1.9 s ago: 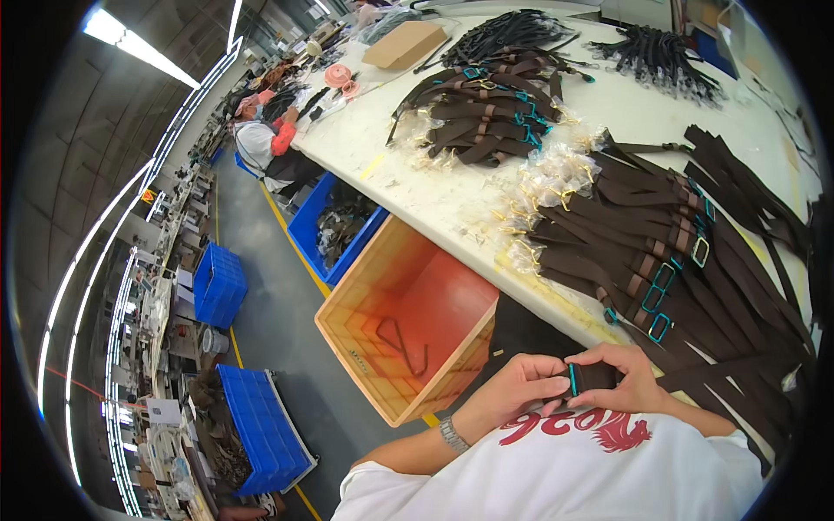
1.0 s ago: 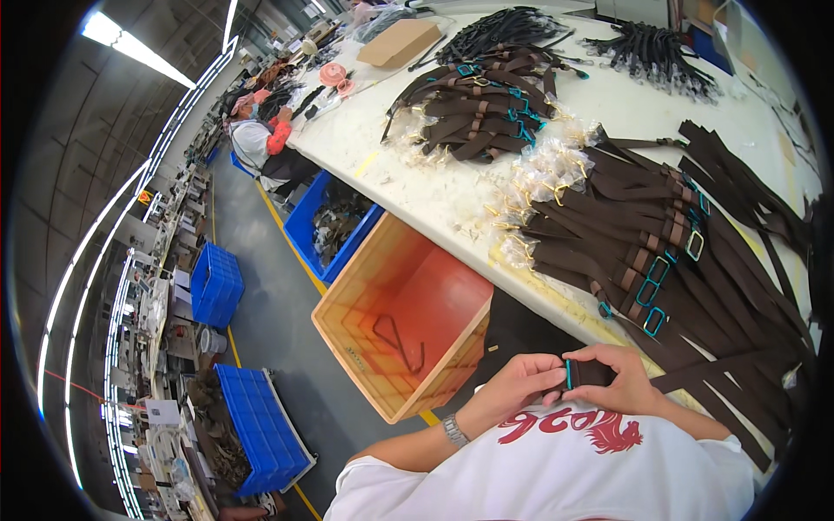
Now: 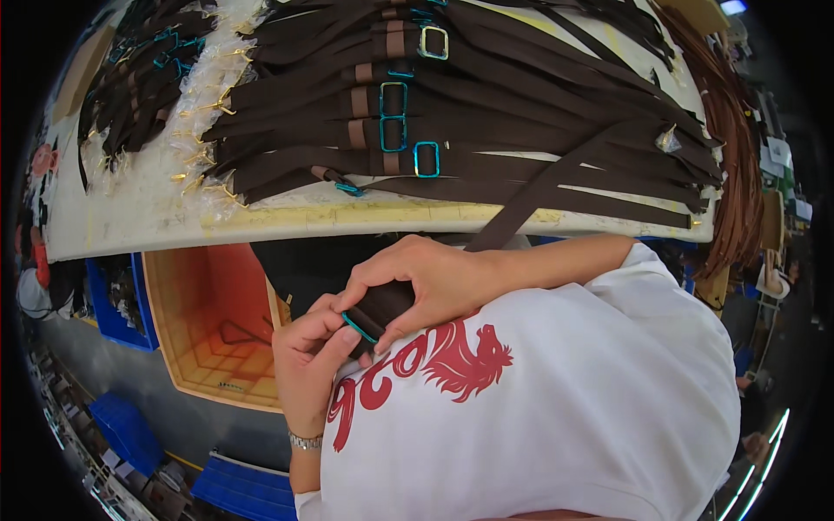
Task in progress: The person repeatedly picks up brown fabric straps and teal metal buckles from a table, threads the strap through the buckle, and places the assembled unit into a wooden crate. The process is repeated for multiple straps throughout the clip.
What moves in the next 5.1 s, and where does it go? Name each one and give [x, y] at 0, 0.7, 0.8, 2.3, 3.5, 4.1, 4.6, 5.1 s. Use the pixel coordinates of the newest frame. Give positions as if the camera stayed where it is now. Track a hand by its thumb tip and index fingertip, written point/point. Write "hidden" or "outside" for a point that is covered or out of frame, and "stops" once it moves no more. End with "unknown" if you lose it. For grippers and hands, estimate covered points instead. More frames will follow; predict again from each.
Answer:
brown strap with teal buckle: [382, 307] [350, 345] [347, 341] [365, 247] [366, 291] [372, 283] [362, 297] [404, 298]
left hand: [351, 328]/[359, 334] [308, 303]/[304, 283] [306, 316]/[306, 302] [322, 260]/[331, 259] [353, 250]/[359, 256] [342, 240]/[338, 245] [304, 278]/[304, 244] [286, 268]/[290, 265]
right hand: [386, 351]/[347, 309] [352, 391]/[321, 353] [343, 386]/[308, 354] [334, 175]/[300, 181] [334, 228]/[316, 249] [335, 226]/[302, 242] [315, 264]/[308, 276] [342, 305]/[318, 272]

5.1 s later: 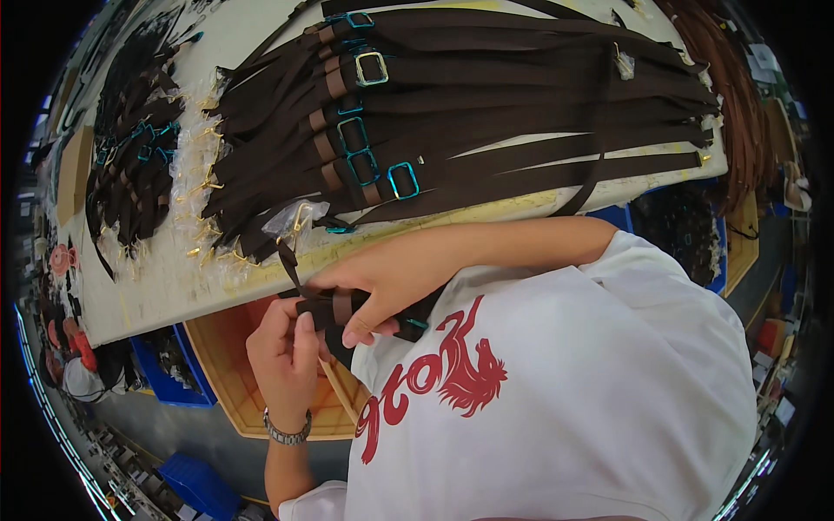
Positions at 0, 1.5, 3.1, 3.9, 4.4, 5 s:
brown strap with teal buckle: [414, 315] [408, 327] [459, 269] [480, 90] [475, 115] hidden
left hand: [300, 313]/[304, 309] [386, 377]/[361, 345] [318, 364]/[310, 351] [229, 144]/[211, 157] [231, 164]/[218, 161] [256, 72]/[259, 65]
right hand: [358, 335]/[331, 309] [403, 370]/[408, 344] [573, 212]/[568, 208] [683, 43]/[685, 43] outside [296, 60]/[317, 58]

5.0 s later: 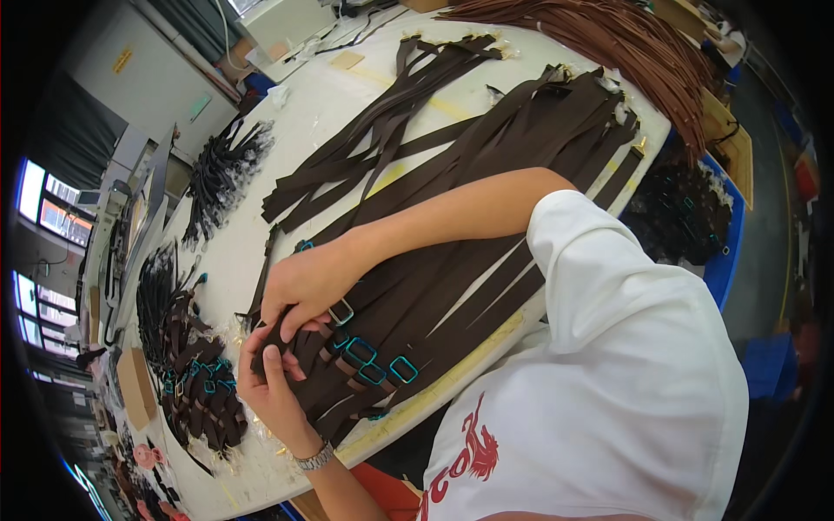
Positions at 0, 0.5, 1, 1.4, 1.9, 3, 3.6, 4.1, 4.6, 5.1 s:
long brown fabric strap: [358, 208] [274, 246] [367, 254] [335, 390] [401, 313] [401, 338] [404, 340] [451, 339] [463, 359] [472, 366]
short brown strap with teal buckle: hidden hidden hidden hidden [200, 392] [349, 440] [369, 442] [386, 455] [418, 464] [436, 469]
left hand: [267, 345]/[266, 334] [190, 432]/[203, 438] [255, 407]/[265, 400] [281, 393]/[301, 389] [208, 403]/[200, 393] [346, 450]/[330, 430] [381, 446]/[349, 431] [402, 460]/[361, 446] [443, 474]/[404, 452] [456, 479]/[424, 455]
right hand: [287, 332]/[300, 321] [381, 94]/[380, 89] [488, 48]/[473, 41] [376, 399]/[388, 382] [412, 463]/[441, 452] [360, 442]/[373, 436] [371, 440]/[387, 431] [409, 443]/[432, 451] [424, 464]/[451, 471] [444, 470]/[462, 478]

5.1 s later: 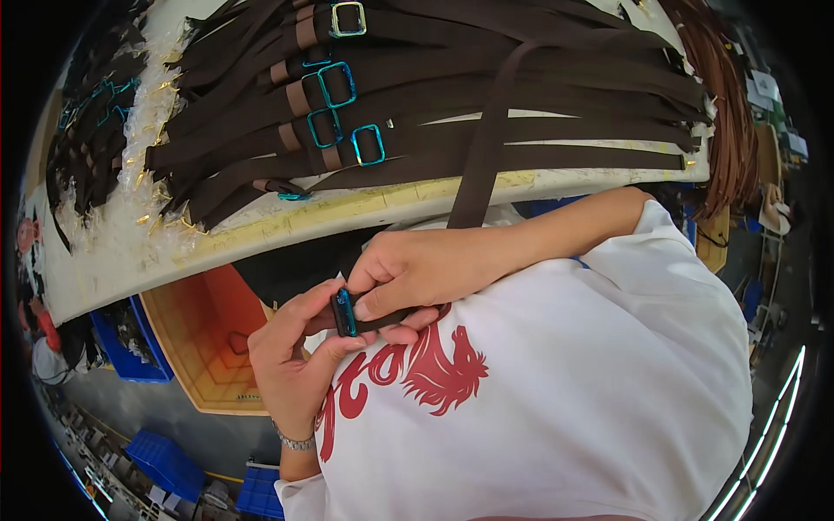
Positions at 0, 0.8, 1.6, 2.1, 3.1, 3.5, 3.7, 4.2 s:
long brown fabric strap: [477, 189] [433, 162] [400, 146] [349, 262] [445, 170] [441, 181] [439, 186] [425, 187]
short brown strap with teal buckle: [344, 313] [332, 287] [308, 277] [309, 336] [323, 332] [341, 341] [348, 348] [314, 350]
left hand: [360, 338]/[334, 284] [346, 316]/[315, 277] [284, 293]/[277, 277] [182, 451]/[196, 441] [301, 351]/[308, 353] [328, 359]/[331, 367] [342, 360]/[342, 371] [314, 353]/[318, 374]
right hand: [361, 319]/[381, 341] [348, 291]/[319, 287] [339, 282]/[302, 267] [324, 334]/[267, 335] [335, 338]/[333, 335] [347, 344]/[339, 335] [349, 343]/[342, 337] [351, 366]/[308, 336]

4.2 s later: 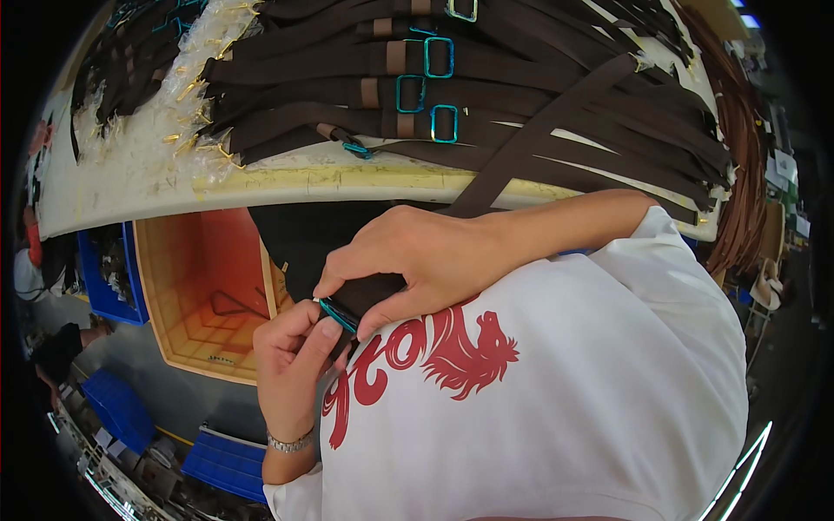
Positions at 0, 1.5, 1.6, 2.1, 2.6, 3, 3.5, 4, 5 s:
long brown fabric strap: [495, 176] [490, 179] [491, 177] [491, 168] [519, 117] [513, 113] [463, 140] [491, 145] [492, 158]
short brown strap with teal buckle: [339, 314] [347, 307] [350, 308] [346, 354] [311, 343] [315, 267] [287, 241] [309, 189] [326, 221]
left hand: [337, 318]/[335, 341] [334, 312]/[338, 314] [340, 302]/[346, 301] [308, 326]/[304, 304] [241, 337]/[247, 323] [293, 296]/[300, 289] [283, 285]/[288, 267] [286, 272]/[290, 259] [327, 274]/[337, 270]
right hand: [378, 338]/[338, 297] [384, 332]/[339, 290] [386, 331]/[343, 289] [377, 371]/[345, 334] [346, 298]/[319, 272] [329, 220]/[279, 220] [318, 248]/[294, 230] [281, 209]/[270, 235] [301, 186]/[302, 240]

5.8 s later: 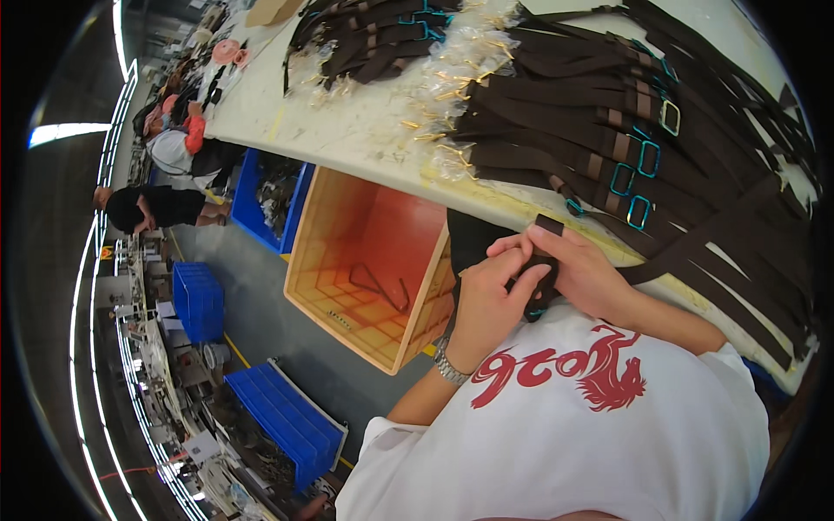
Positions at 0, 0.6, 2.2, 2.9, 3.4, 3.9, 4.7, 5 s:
long brown fabric strap: [678, 251] [677, 250] [684, 247] [691, 251] [687, 251] [700, 253] [669, 249] [693, 243]
short brown strap with teal buckle: [546, 241] [545, 272] [514, 267] [527, 284] [543, 297] [540, 323] [519, 320] [524, 345]
left hand: [537, 269]/[532, 261] [539, 246]/[537, 229] [469, 265]/[477, 287] [480, 277]/[477, 312] [495, 286]/[490, 302] [486, 305]/[489, 315] [501, 340]/[502, 311] [496, 347]/[499, 323]
right hand: [537, 225]/[520, 258] [551, 210]/[521, 229] [541, 285]/[537, 245] [557, 296]/[556, 258] [564, 325]/[565, 299] [598, 336]/[600, 332] [549, 336]/[563, 321] [550, 325]/[528, 301]

